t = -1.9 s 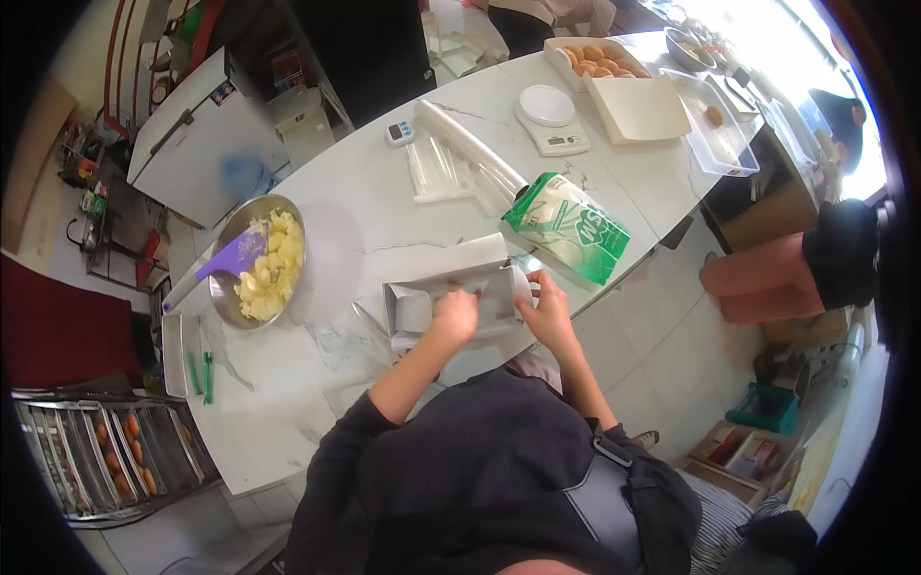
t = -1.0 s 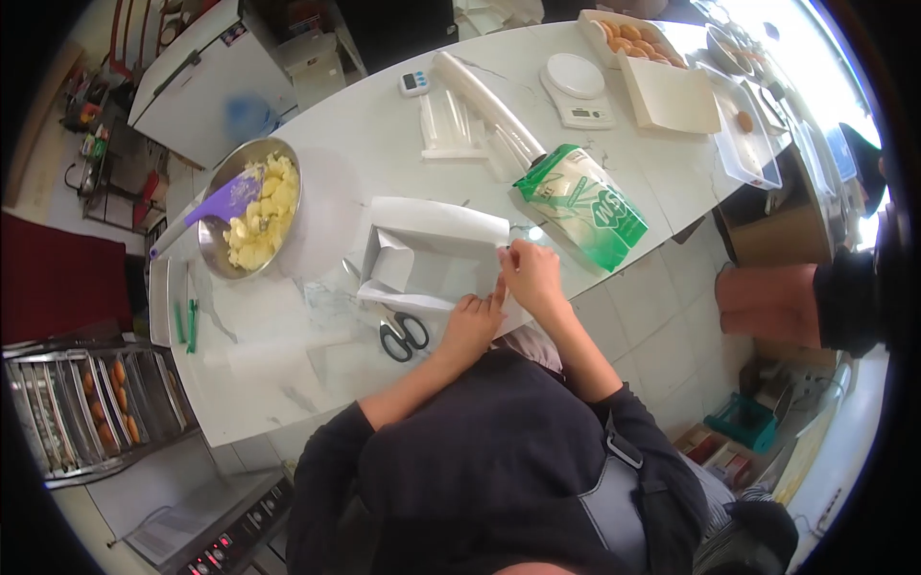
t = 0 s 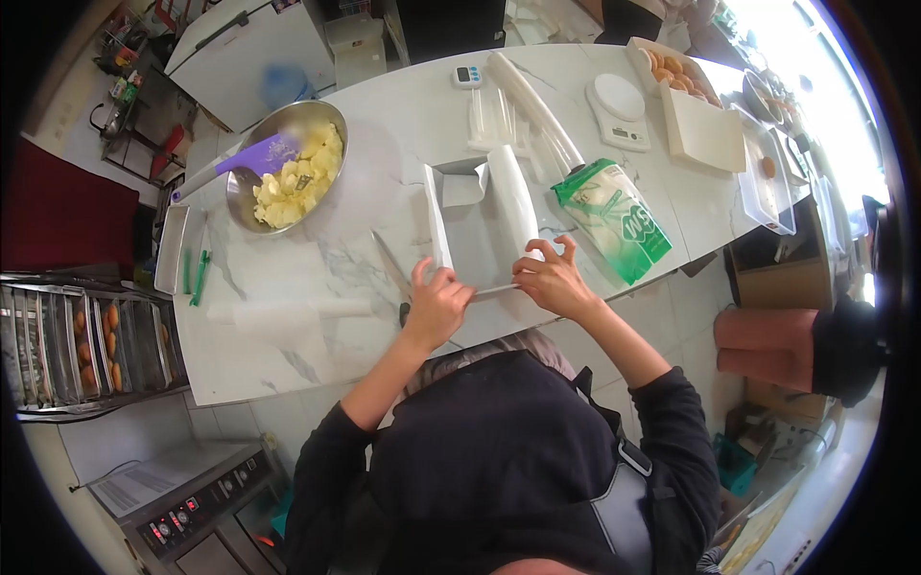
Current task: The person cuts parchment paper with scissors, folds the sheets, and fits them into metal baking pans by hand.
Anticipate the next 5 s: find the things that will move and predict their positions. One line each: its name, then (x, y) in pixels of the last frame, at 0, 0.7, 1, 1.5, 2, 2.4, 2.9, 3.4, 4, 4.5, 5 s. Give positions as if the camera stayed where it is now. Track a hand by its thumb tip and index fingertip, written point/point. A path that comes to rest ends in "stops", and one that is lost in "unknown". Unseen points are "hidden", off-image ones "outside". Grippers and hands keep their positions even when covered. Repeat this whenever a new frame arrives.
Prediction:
metal loaf pan: (476, 230) (484, 255) (484, 249) (485, 248) (484, 246) (489, 248) (484, 257) (484, 251) (492, 250) (485, 257) (494, 259)
white parchment paper sheet: (479, 230) (489, 255) (487, 249) (490, 247) (490, 246) (495, 249) (488, 255) (488, 250) (492, 244) (485, 257) (494, 261)
left hand: (466, 297)/(472, 292) (465, 212)/(465, 197) (454, 190)/(453, 185) (447, 185)/(436, 187) (435, 175)/(431, 174) (464, 182)/(465, 187) (457, 193)/(459, 195) (432, 199)/(436, 198) (424, 222)/(421, 181) (470, 210)/(478, 210) (476, 215)/(474, 210)
right hand: (524, 290)/(522, 285) (500, 204)/(491, 188) (508, 179)/(515, 172) (499, 166)/(520, 173) (495, 165)/(513, 176) (492, 169)/(507, 175) (474, 189)/(476, 192) (474, 181)/(480, 185) (540, 200)/(541, 189) (522, 234)/(522, 230) (497, 224)/(497, 222)

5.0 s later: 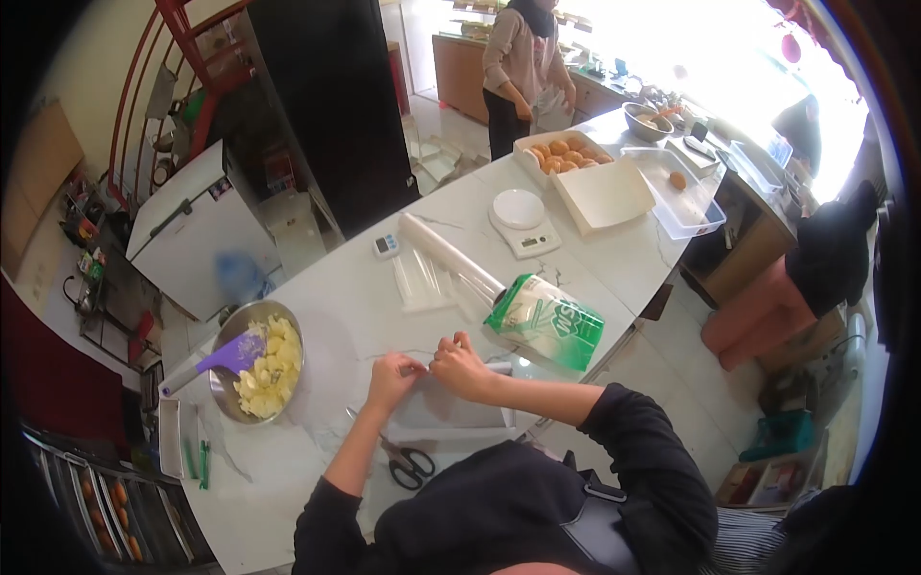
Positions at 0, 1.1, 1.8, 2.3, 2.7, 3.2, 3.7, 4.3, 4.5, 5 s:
metal loaf pan: (450, 402) (432, 380) (449, 387) (450, 387) (469, 387) (446, 396) (444, 401) (438, 399) (437, 399) (423, 389)
white parchment paper sheet: (450, 404) (432, 380) (449, 387) (450, 387) (469, 387) (446, 396) (444, 401) (438, 399) (437, 399) (423, 389)
left hand: (423, 372)/(420, 368) (396, 392)/(391, 386) (426, 327)/(427, 317) (432, 328)/(431, 327) (420, 338)/(420, 335) (398, 361)/(396, 344) (418, 357)/(420, 340) (420, 341)/(418, 336) (423, 355)/(421, 349) (404, 354)/(407, 349)
right hand: (442, 373)/(443, 372) (458, 313)/(456, 293) (453, 306)/(453, 296) (458, 329)/(458, 329) (463, 326)/(460, 327) (443, 358)/(447, 351) (440, 369)/(445, 357) (446, 354)/(453, 355) (446, 354)/(453, 356) (425, 360)/(426, 359)

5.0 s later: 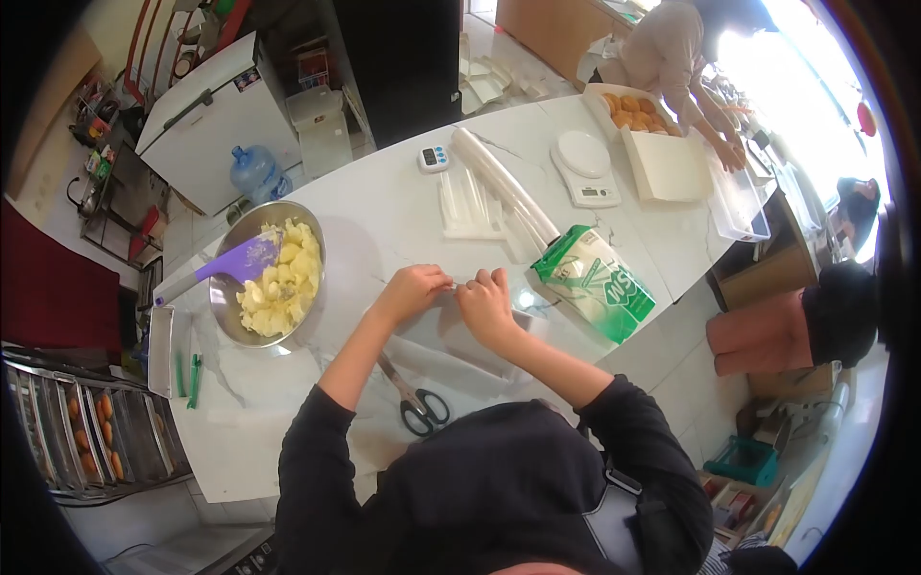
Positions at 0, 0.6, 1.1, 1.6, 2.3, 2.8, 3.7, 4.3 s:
metal loaf pan: (458, 331) (461, 322) (480, 321) (481, 324) (478, 332) (465, 323) (469, 308) (471, 310)
white parchment paper sheet: (458, 331) (461, 322) (480, 321) (481, 324) (478, 342) (465, 323) (469, 308) (471, 310)
left hand: (445, 288)/(449, 283) (440, 282)/(443, 280) (476, 282)/(486, 263) (491, 264)/(500, 258) (519, 307)/(519, 280) (468, 352)/(466, 354) (485, 353)/(484, 338) (487, 351)/(485, 337)
right hand: (466, 298)/(466, 297) (525, 295)/(523, 293) (511, 272)/(514, 264) (515, 280)/(518, 283) (535, 312)/(537, 289) (504, 339)/(499, 333) (547, 280)/(560, 236) (628, 248)/(666, 215)

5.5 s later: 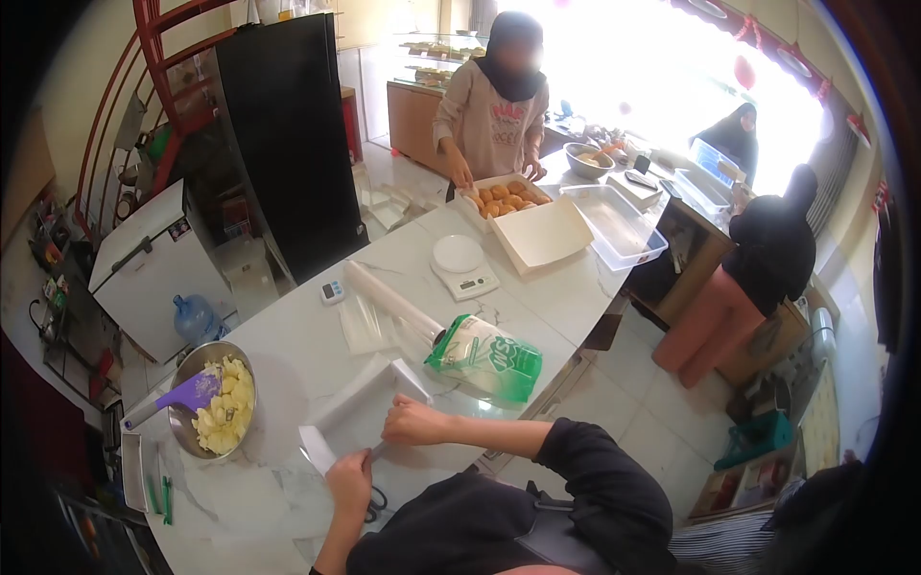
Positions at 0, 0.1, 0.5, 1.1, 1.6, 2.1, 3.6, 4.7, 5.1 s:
left hand: (368, 457)/(368, 452) (368, 459)/(369, 454) (363, 463)/(368, 456) (318, 442)/(310, 439) (312, 420)/(302, 416) (306, 400)/(306, 404) (333, 397)/(338, 393) (327, 422)/(327, 410) (335, 365)/(335, 355)
right hand: (394, 442)/(391, 439) (391, 447)/(387, 444) (431, 410)/(423, 410) (411, 387)/(406, 372) (367, 359)/(377, 352) (369, 346)/(375, 348) (386, 358)/(383, 356) (370, 359)/(371, 358) (359, 369)/(356, 368)

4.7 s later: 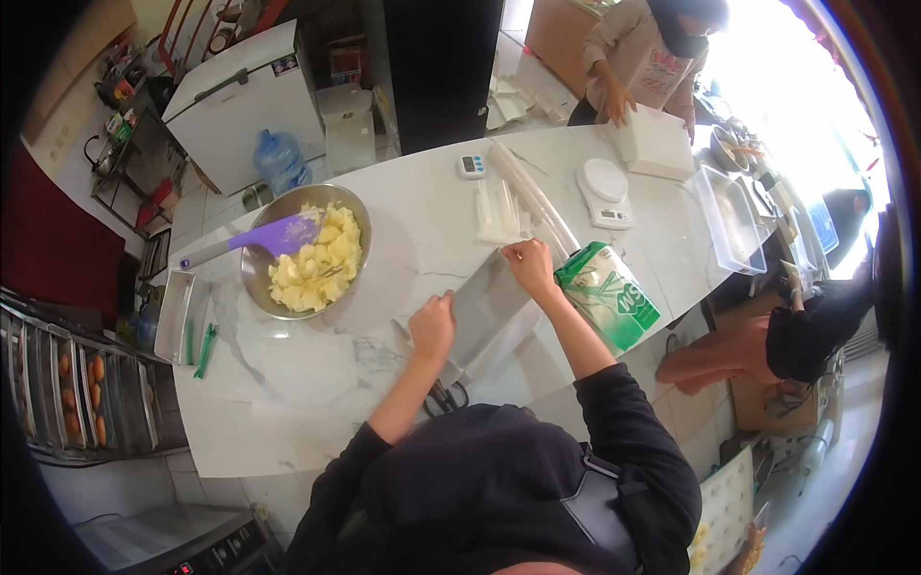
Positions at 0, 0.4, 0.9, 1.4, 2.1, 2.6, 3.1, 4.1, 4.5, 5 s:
metal loaf pan: (484, 310) (480, 314) (488, 316) (488, 313) (447, 324) (438, 326) (446, 322) (419, 314) stops
white parchment paper sheet: (484, 310) (480, 314) (488, 316) (492, 316) (447, 321) (438, 323) (447, 319) (419, 314) stops
white parchment paper sheet: (299, 385) (299, 385) (299, 385) (299, 385) (299, 385) (299, 385) (299, 385) (292, 392) (298, 397) (325, 400)
left hand: (445, 307)/(449, 294) (482, 251)/(486, 240) (473, 258)/(478, 256) (450, 275)/(450, 272) (387, 302)/(399, 280) (419, 334)/(435, 319) (420, 328)/(421, 321) (245, 410)/(248, 401) (156, 385)/(143, 371) (160, 350)/(149, 342)
right hand: (509, 253)/(508, 253) (494, 260)/(491, 258) (521, 263)/(519, 262) (477, 295)/(477, 276) (498, 298)/(503, 284) (480, 278)/(479, 267) (467, 327)/(476, 313) (322, 412)/(333, 397) (321, 419)/(342, 395) (335, 429)/(356, 423)

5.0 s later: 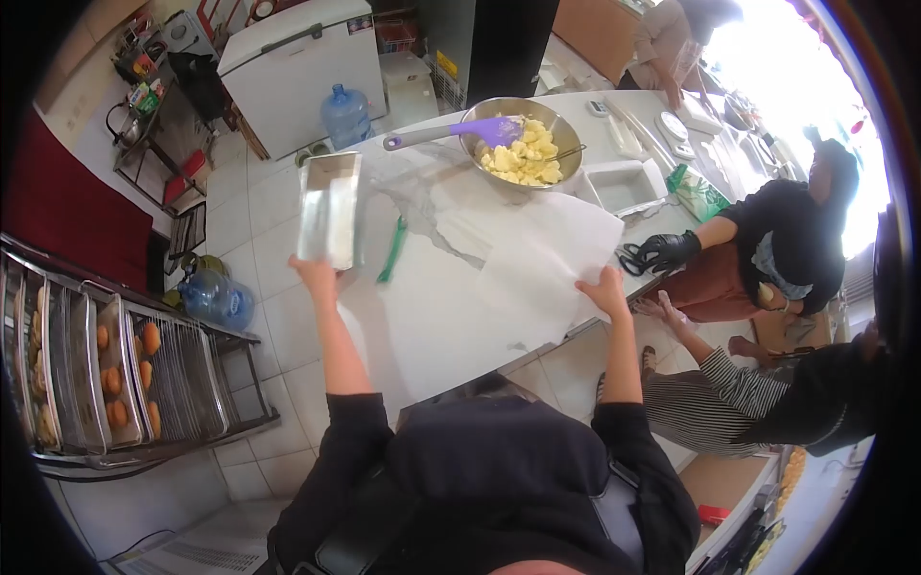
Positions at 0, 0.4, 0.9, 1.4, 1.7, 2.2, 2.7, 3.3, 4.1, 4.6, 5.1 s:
metal loaf pan: (330, 210) (447, 268) hidden hidden hidden (539, 265) (539, 265) (539, 265) (543, 252) (531, 264) (528, 273)
white parchment paper sheet: (540, 276) (626, 222) (527, 258) (530, 257) (536, 260) (539, 272) (534, 275) (539, 268) (547, 263) (529, 281) (525, 288)
left hand: (323, 254)/(294, 251) (389, 292)/(376, 256) (489, 266)/(485, 243) (424, 245)/(415, 229) (525, 281)/(538, 270) (525, 284)/(534, 270) (525, 293)/(533, 257) (542, 279)/(544, 256) (539, 279)/(539, 250) (491, 243)/(507, 243) (515, 282)/(511, 272)
right hand: (580, 283)/(596, 274) (666, 299)/(672, 264) (578, 277)/(569, 239) (581, 280)/(587, 246) (586, 285)/(596, 240) (561, 276)/(570, 240) (552, 289)/(558, 258) (572, 224)/(575, 219) (570, 239)/(570, 235) (561, 281)/(557, 258) (551, 298)/(551, 292)

